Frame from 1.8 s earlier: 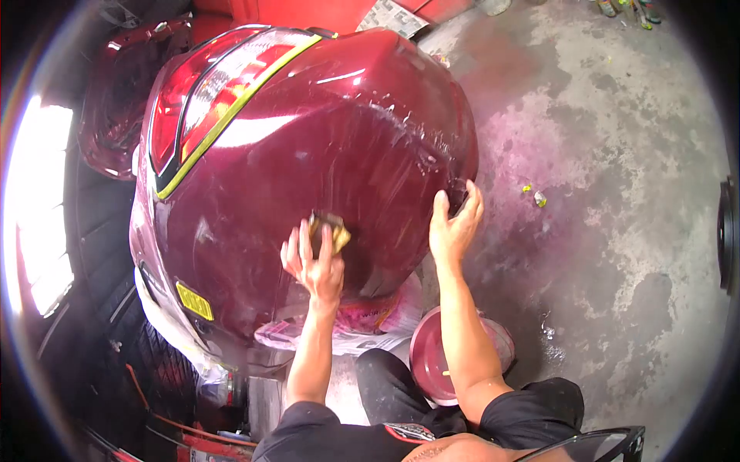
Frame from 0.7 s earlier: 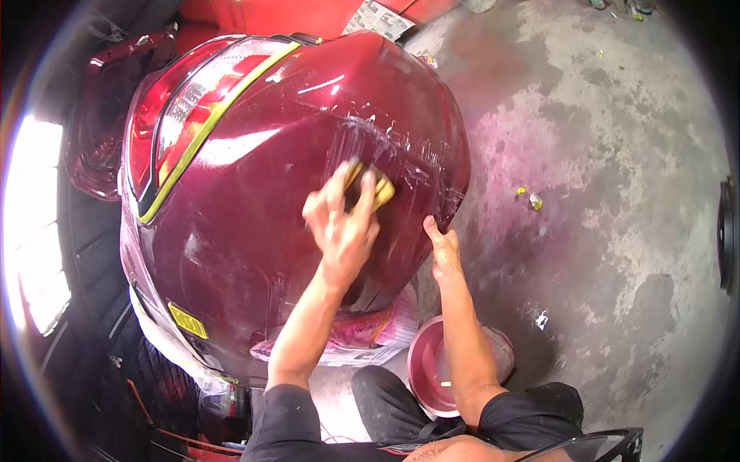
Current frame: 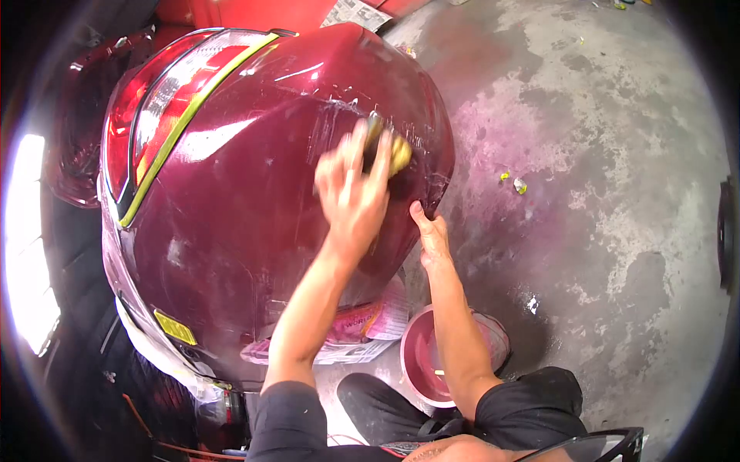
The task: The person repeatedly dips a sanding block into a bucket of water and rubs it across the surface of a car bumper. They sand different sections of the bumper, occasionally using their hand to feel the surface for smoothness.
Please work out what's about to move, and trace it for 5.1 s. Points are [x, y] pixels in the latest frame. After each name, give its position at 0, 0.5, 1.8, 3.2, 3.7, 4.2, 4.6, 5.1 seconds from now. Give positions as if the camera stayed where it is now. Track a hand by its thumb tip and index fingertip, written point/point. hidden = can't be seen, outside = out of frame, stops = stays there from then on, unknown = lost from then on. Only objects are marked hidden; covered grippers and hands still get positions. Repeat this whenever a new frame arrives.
yellow sanding block wrapped in grey sandpaper: [385, 146] [375, 232] [314, 160] [380, 232] [411, 197] [335, 168] [287, 238] [292, 205]
left hand: [367, 177]/[382, 139] [370, 235]/[382, 208] [318, 173]/[317, 144] [375, 230]/[387, 207] [402, 213]/[417, 191] [331, 202]/[334, 167] [290, 244]/[286, 228] [293, 217]/[287, 203]
right hand: [413, 200]/[418, 198] [411, 201]/[414, 200] [414, 200]/[417, 197] [420, 198]/[416, 202] [438, 195]/[424, 207] stops

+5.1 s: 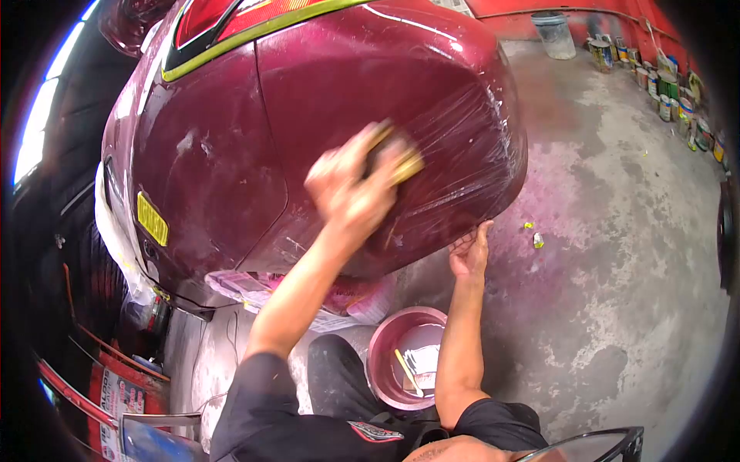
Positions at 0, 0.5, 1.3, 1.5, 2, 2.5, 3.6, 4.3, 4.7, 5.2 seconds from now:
yellow sanding block wrapped in grey sandpaper: [392, 156] [491, 111] [465, 205] [488, 200] [400, 319] [369, 290] [404, 341] [396, 341] [388, 358] [375, 373]
flat dark grey rubber block: hidden hidden hidden hidden [511, 245] [372, 321] [241, 264] [354, 267] [362, 286] [264, 237]
left hand: [382, 168]/[391, 151] [462, 140]/[485, 114] [446, 219]/[468, 205] [463, 217]/[485, 203] [399, 322]/[405, 305] [355, 287]/[365, 280] [398, 341]/[406, 330] [390, 345]/[394, 337] [377, 360]/[390, 353] [370, 370]/[379, 370]
right hand: [490, 217]/[468, 212] [490, 216]/[469, 212] [489, 217]/[466, 210] [490, 217]/[466, 210] [502, 230]/[507, 231] [365, 309]/[380, 287] [251, 276]/[240, 275] [360, 284]/[343, 279] [373, 292]/[354, 283] [283, 246]/[256, 241]

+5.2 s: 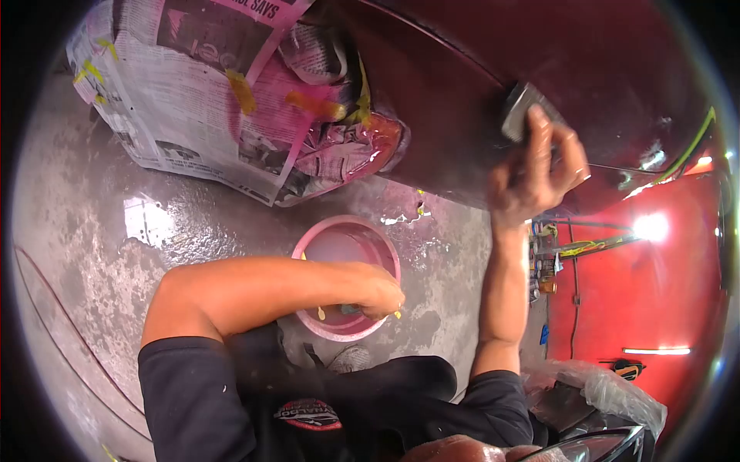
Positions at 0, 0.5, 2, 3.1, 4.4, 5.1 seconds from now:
yellow sanding block wrapped in grey sandpaper: [372, 310] [366, 318] [368, 320] [382, 314] [339, 234] [338, 233]
flat dark grey rubber block: [532, 119] [396, 200] [447, 196] [434, 224] [612, 205] [452, 223]
left hand: [367, 306]/[368, 305] [365, 314]/[365, 312] [365, 314]/[366, 313] [374, 313]/[373, 304] [335, 237]/[340, 227] [333, 235]/[340, 225]
right hand: [515, 149]/[526, 106] [387, 209]/[383, 187] [442, 213]/[441, 188] [434, 233]/[431, 213] [596, 216]/[623, 208] [442, 228]/[450, 213]

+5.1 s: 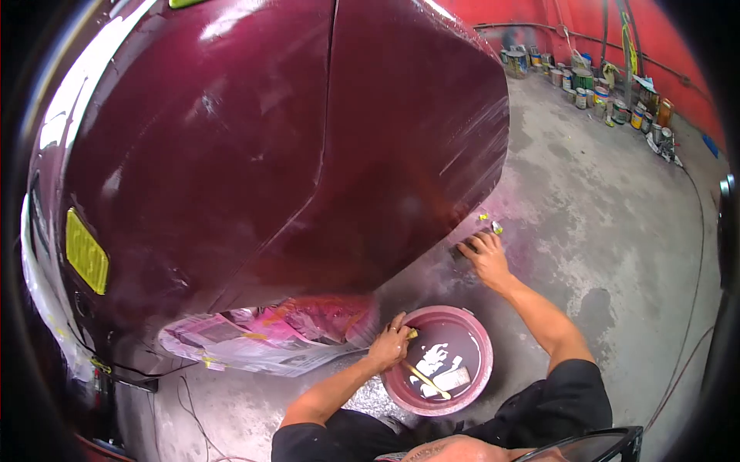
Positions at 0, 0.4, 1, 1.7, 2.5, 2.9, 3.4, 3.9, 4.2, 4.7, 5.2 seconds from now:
flat dark grey rubber block: [472, 244] [413, 30] [476, 235] [431, 59] [472, 67] [489, 242] [503, 173] [481, 256] [440, 337] [434, 340] [428, 343]
left hand: [405, 338]/[406, 328] [406, 339]/[408, 327] [405, 339]/[407, 328] [406, 339]/[408, 328] [404, 340]/[407, 329] [404, 340]/[406, 329] [403, 340]/[405, 330] [402, 340]/[405, 328] [410, 346]/[411, 329] [428, 363]/[432, 359] [420, 334]/[428, 325]
right hand: [470, 257]/[458, 242] [454, 50]/[410, 14] [473, 245]/[462, 234] [453, 68]/[421, 50] [499, 82]/[475, 57] [496, 248]/[485, 229] [505, 195]/[506, 172] [481, 264]/[480, 248] [446, 341]/[439, 326] [440, 342]/[434, 323] [419, 331]/[434, 325]

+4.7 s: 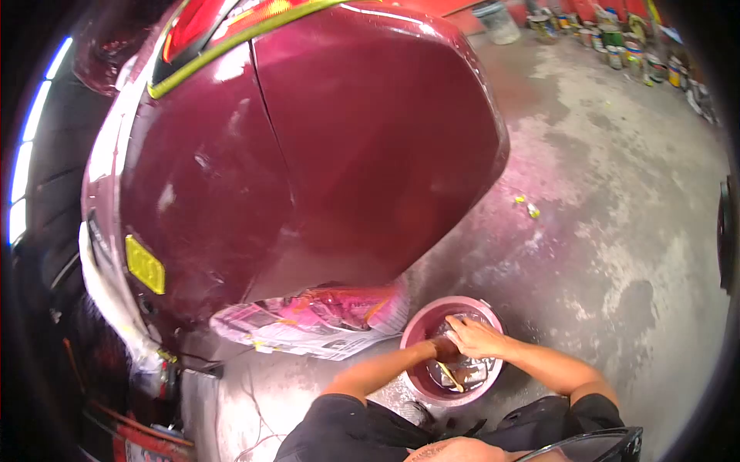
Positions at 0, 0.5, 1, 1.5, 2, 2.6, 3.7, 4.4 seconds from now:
yellow sanding block wrapped in grey sandpaper: [436, 331] [440, 331] [426, 323] [432, 320] [426, 295] [424, 284] [426, 298] [420, 299]
flat dark grey rubber block: [443, 332] [439, 334] [436, 336] [455, 324] [437, 324] [443, 309] [434, 328] [429, 331]
left hand: [459, 353]/[465, 349] [439, 324]/[449, 315] [425, 315]/[433, 304] [414, 298]/[439, 294] [427, 293]/[421, 276] [405, 277]/[413, 276] [413, 289]/[424, 275] [409, 296]/[424, 279]
right hand: [450, 334]/[450, 314] [436, 322]/[454, 316] [423, 327]/[440, 322] [442, 304]/[452, 306] [430, 293]/[429, 286] [438, 293]/[436, 280] [438, 280]/[426, 285] [437, 278]/[418, 282]

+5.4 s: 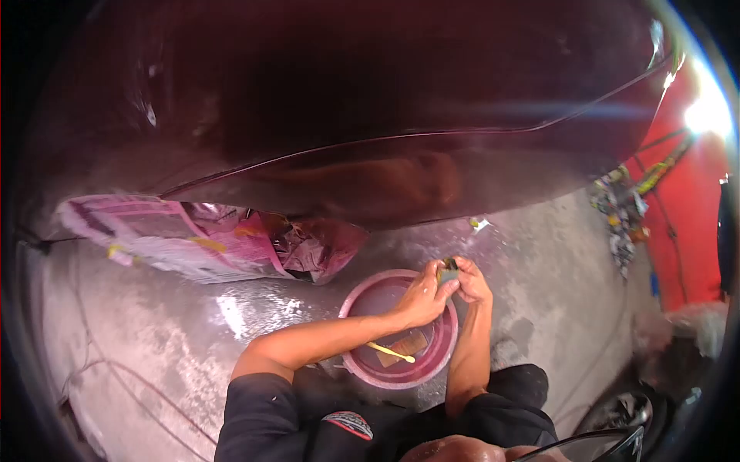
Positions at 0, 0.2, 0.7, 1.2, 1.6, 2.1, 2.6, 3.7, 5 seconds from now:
yellow sanding block wrapped in grey sandpaper: [446, 274] [446, 261] [451, 284] [446, 320] [429, 319] [412, 333] [414, 333] [406, 307] [412, 317]
left hand: [453, 277]/[438, 257] [461, 262]/[440, 246] [464, 287]/[439, 277] [459, 317]/[436, 312] [441, 312]/[418, 315] [422, 326]/[404, 325] [419, 330]/[406, 330] [411, 301]/[399, 304] [417, 305]/[396, 316]
right hand: [447, 266]/[444, 258] [443, 249]/[439, 250] [426, 282]/[416, 271] [424, 295]/[417, 277] [437, 294]/[425, 278] [429, 289]/[425, 280] [430, 291]/[425, 282] [565, 224]/[565, 208] [640, 134]/[643, 94]

